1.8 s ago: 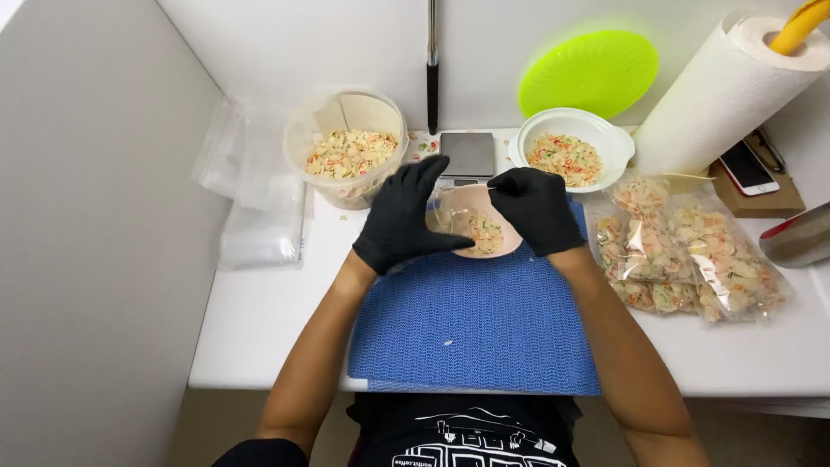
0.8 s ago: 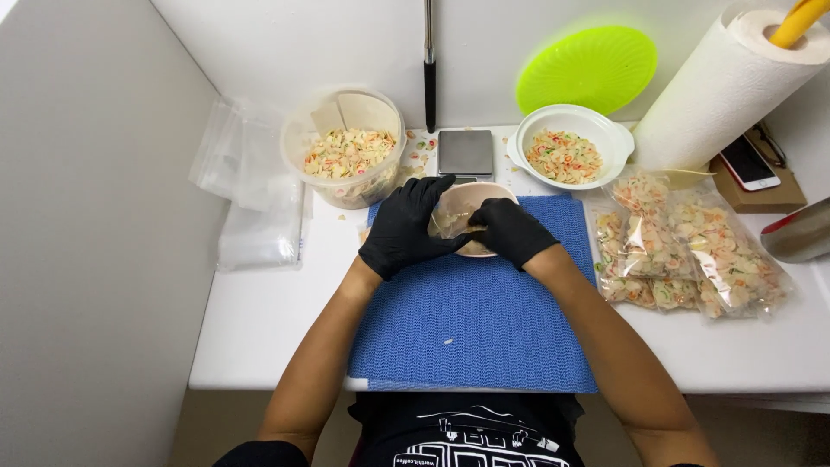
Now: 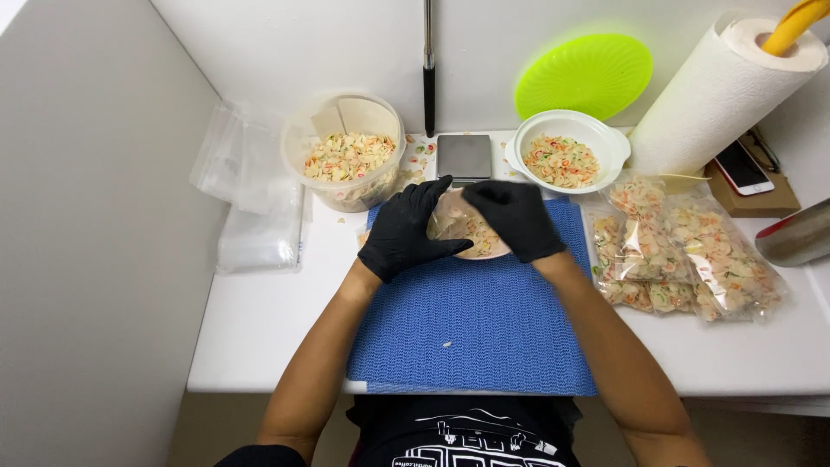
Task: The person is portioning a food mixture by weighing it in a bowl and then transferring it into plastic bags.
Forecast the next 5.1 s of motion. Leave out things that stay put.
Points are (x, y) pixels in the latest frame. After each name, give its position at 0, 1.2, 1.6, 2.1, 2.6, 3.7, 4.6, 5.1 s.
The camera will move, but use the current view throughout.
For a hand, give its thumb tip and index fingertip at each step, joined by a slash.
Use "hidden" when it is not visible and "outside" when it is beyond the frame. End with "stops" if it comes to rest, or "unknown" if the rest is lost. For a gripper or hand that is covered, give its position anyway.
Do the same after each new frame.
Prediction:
small clear zip bag: (445, 221) (443, 223) (445, 222) (443, 222) (438, 220) (426, 208) (443, 220) (443, 222)
left hand: (465, 241)/(451, 174) (463, 237)/(450, 174) (465, 237)/(450, 177) (464, 237)/(451, 175) (457, 233)/(445, 178) (452, 223)/(433, 168) (461, 237)/(451, 177) (461, 236)/(452, 178)
right hand: (462, 195)/(462, 192) (464, 239)/(467, 231) (476, 219)/(475, 218) (454, 208)/(457, 206) (459, 232)/(464, 228) (462, 229)/(464, 225) (457, 206)/(459, 202) (474, 228)/(472, 223)

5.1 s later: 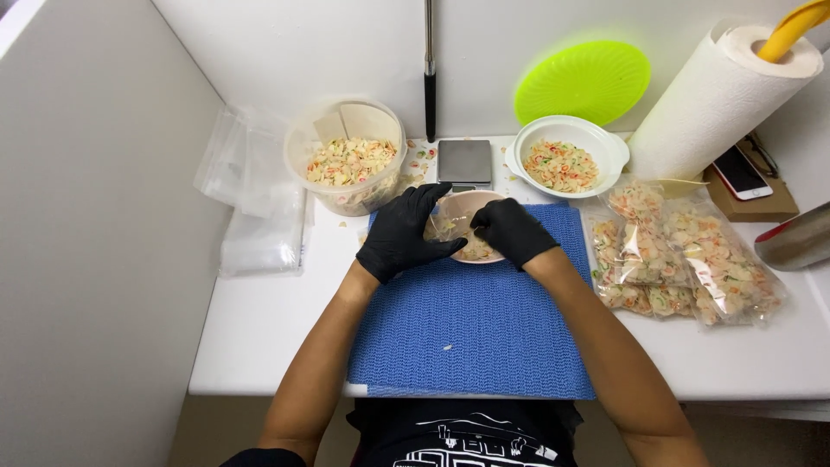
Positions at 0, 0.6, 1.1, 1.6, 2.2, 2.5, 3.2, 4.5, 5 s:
right hand: (474, 233)/(472, 227) (454, 214)/(455, 209) (467, 231)/(469, 212) (476, 205)/(478, 198) (461, 243)/(465, 233) (477, 218)/(476, 217) (464, 240)/(466, 232) (459, 235)/(461, 230) (461, 203)/(462, 193)

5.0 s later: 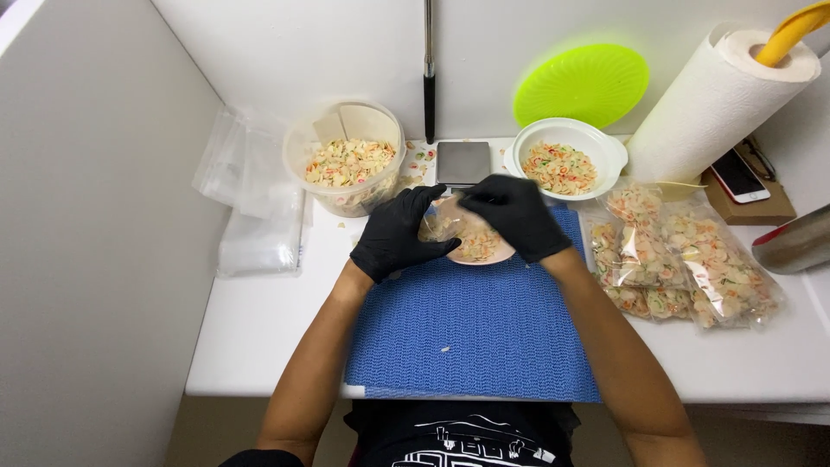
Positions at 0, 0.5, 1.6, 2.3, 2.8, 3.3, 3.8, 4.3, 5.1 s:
small clear zip bag: (438, 224) (421, 212) (441, 226) stops
left hand: (455, 241)/(445, 186) (447, 230)/(431, 176) (460, 242)/(450, 185) (459, 237)/(446, 182) (458, 242)/(446, 185) (460, 237)/(444, 181) (457, 244)/(446, 185) stops
right hand: (460, 205)/(462, 195) (472, 244)/(471, 231) (455, 211)/(454, 203) (470, 228)/(468, 224) (454, 206)/(454, 197) (474, 235)/(471, 233) (473, 200)/(477, 193) (474, 225)/(476, 214) (448, 214)/(448, 204)

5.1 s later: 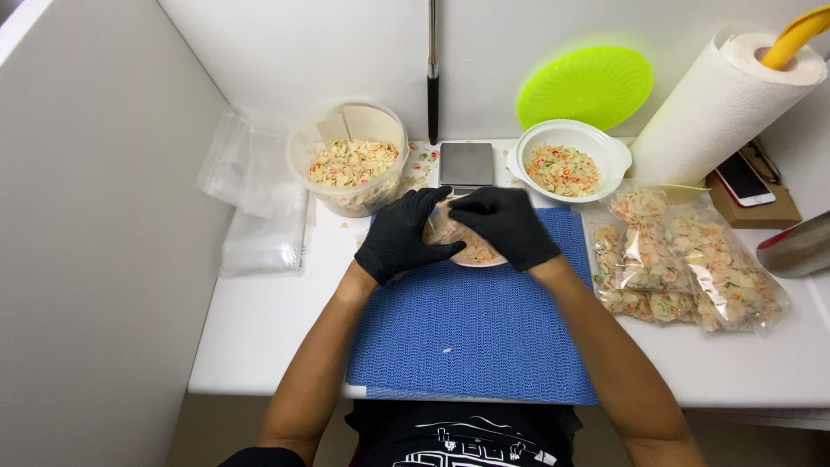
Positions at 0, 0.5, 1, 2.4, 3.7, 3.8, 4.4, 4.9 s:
pink bowl: (477, 233) (477, 233) (480, 226) (508, 86) (514, 111) (514, 116) (523, 109) (507, 129)
small clear zip bag: (442, 226) (393, 200) (401, 211) (480, 204) (477, 205) (479, 208) (488, 205) (400, 205)
left hand: (461, 242)/(450, 188) (418, 195)/(387, 145) (432, 210)/(400, 158) (496, 173)/(500, 157) (488, 171)/(489, 144) (494, 174)/(483, 140) (506, 175)/(509, 159) (401, 206)/(413, 163)
right hand: (450, 213)/(450, 203) (502, 207)/(521, 207) (503, 216)/(515, 218) (556, 58)/(567, 57) (567, 111)/(578, 107) (563, 123)/(573, 105) (579, 114)/(589, 110) (538, 125)/(554, 114)

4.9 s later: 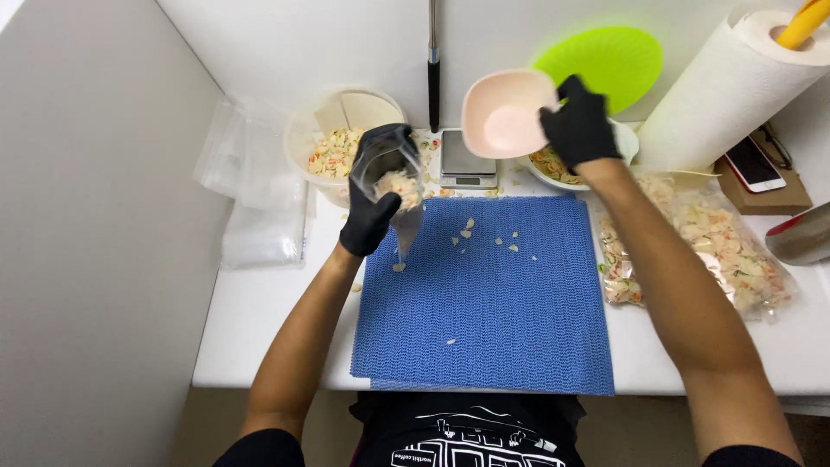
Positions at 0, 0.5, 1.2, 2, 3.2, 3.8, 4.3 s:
pink bowl: (510, 114) (465, 130) stops
small clear zip bag: (399, 195) (387, 206) (395, 209) (407, 209) (461, 219) (462, 218) (463, 225)
left hand: (400, 196)/(413, 151) (394, 189)/(375, 139) (396, 197)/(384, 148) (406, 201)/(389, 155) (444, 185)/(435, 175) (447, 193)/(440, 188) (463, 212)/(456, 201)
right hand: (542, 110)/(558, 98) (492, 123)/(521, 99) (437, 198)/(441, 176) (449, 212)/(450, 191) (485, 189)/(493, 182) (477, 196)/(483, 187) (473, 214)/(476, 207)

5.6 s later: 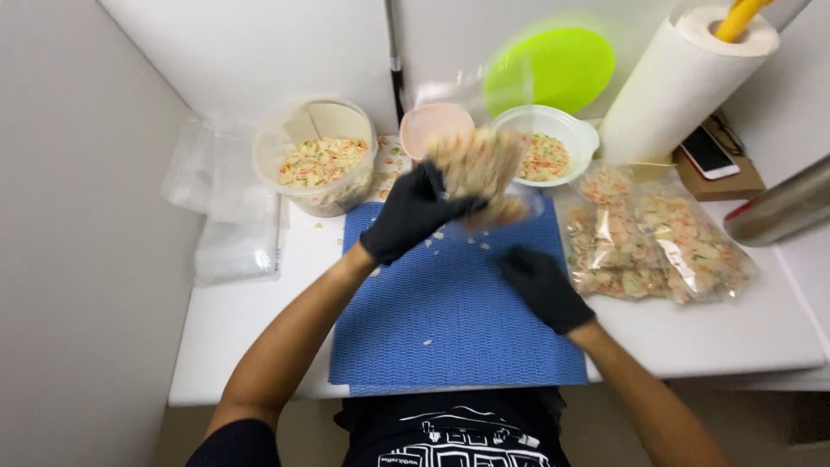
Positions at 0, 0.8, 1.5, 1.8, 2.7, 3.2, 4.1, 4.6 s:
small clear zip bag: (480, 156) (618, 208) (652, 225) stops
left hand: (501, 197)/(457, 195) (625, 212)/(600, 211) (453, 146)/(450, 140) (339, 123)/(332, 115) (364, 188)/(360, 160) (348, 171)/(352, 149) (347, 164)/(351, 147) (351, 162)/(348, 140)
right hand: (495, 259)/(497, 264) (419, 298)/(439, 294) (425, 293)/(457, 298) (430, 291)/(457, 301) (434, 289)/(462, 297) stops

